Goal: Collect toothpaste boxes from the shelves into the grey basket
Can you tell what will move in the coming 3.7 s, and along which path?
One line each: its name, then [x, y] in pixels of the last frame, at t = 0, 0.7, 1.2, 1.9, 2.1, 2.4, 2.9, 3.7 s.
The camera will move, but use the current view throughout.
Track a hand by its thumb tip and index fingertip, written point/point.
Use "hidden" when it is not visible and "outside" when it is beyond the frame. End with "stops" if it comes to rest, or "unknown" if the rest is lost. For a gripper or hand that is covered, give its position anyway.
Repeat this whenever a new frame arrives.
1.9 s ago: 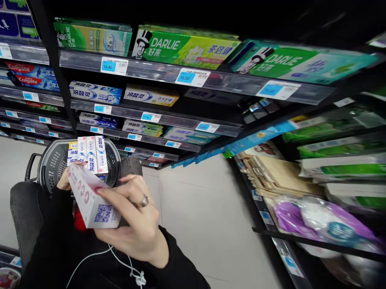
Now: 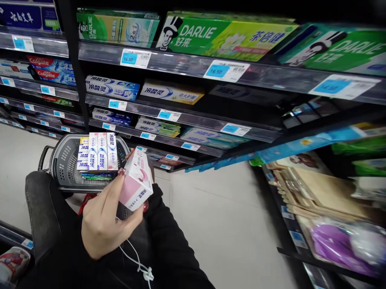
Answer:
white and pink toothpaste box: [135, 180] [137, 164] [124, 167] [125, 166] [129, 171] [127, 177] [118, 180] [112, 151]
left hand: [137, 198]/[132, 172] [95, 173]/[89, 153] [90, 156]/[94, 161] [90, 164]/[92, 154] [89, 177]/[92, 155] [82, 190]/[97, 173] [120, 184]/[120, 171] [82, 149]/[81, 153]
right hand: [145, 151]/[127, 155] [180, 164]/[170, 150] [154, 156]/[147, 161] [159, 160]/[154, 155] [168, 171]/[165, 157] [165, 176]/[164, 161] [135, 143]/[128, 139] [113, 154]/[115, 149]

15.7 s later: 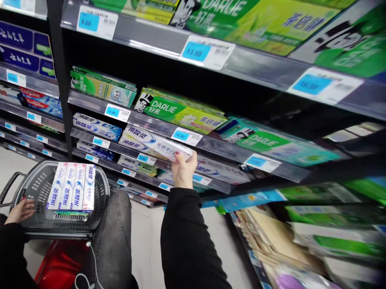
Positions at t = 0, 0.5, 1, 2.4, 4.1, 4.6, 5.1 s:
white and pink toothpaste box: [159, 143] [92, 201] [70, 209] [72, 210] [74, 245] [74, 230] [69, 192]
right hand: [175, 151]/[184, 150] [117, 201]/[117, 196] [92, 205]/[94, 197] [95, 200]/[87, 205] [64, 268]/[88, 238] [90, 256]/[90, 235] [83, 200]/[82, 187]

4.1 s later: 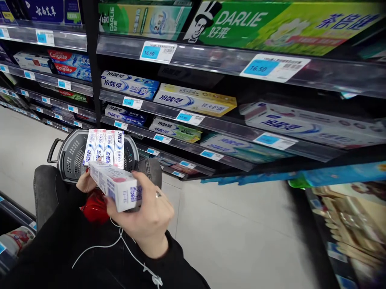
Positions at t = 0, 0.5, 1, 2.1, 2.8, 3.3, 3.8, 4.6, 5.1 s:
white and pink toothpaste box: [113, 185] [110, 181] [102, 153] [104, 134] stops
white and pink toothpaste box: hidden hidden hidden [175, 82] hidden hidden hidden [109, 169] [110, 179]
left hand: [89, 168]/[103, 165] [87, 168]/[88, 161] [81, 160]/[76, 149] [74, 157]/[77, 157] [78, 160]/[78, 159] [78, 160]/[79, 160] [78, 160]/[79, 159] [87, 175]/[89, 157] [90, 171]/[91, 167]
right hand: [109, 190]/[129, 170] [126, 200]/[125, 186] [116, 160]/[114, 149] [126, 122]/[126, 118] unknown

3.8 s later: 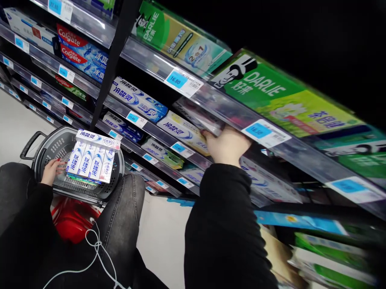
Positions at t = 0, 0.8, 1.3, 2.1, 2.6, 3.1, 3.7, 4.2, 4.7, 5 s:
white and pink toothpaste box: hidden [100, 186] [97, 196] [94, 189] [93, 181] [96, 178] [98, 169] [95, 148] [93, 153] [92, 151]
left hand: [61, 161]/[62, 160] [71, 187]/[76, 164] [75, 182]/[76, 174] [71, 170]/[73, 177] [68, 166]/[71, 170] [67, 168]/[70, 162] [71, 170]/[71, 156] [63, 159]/[63, 155] stops

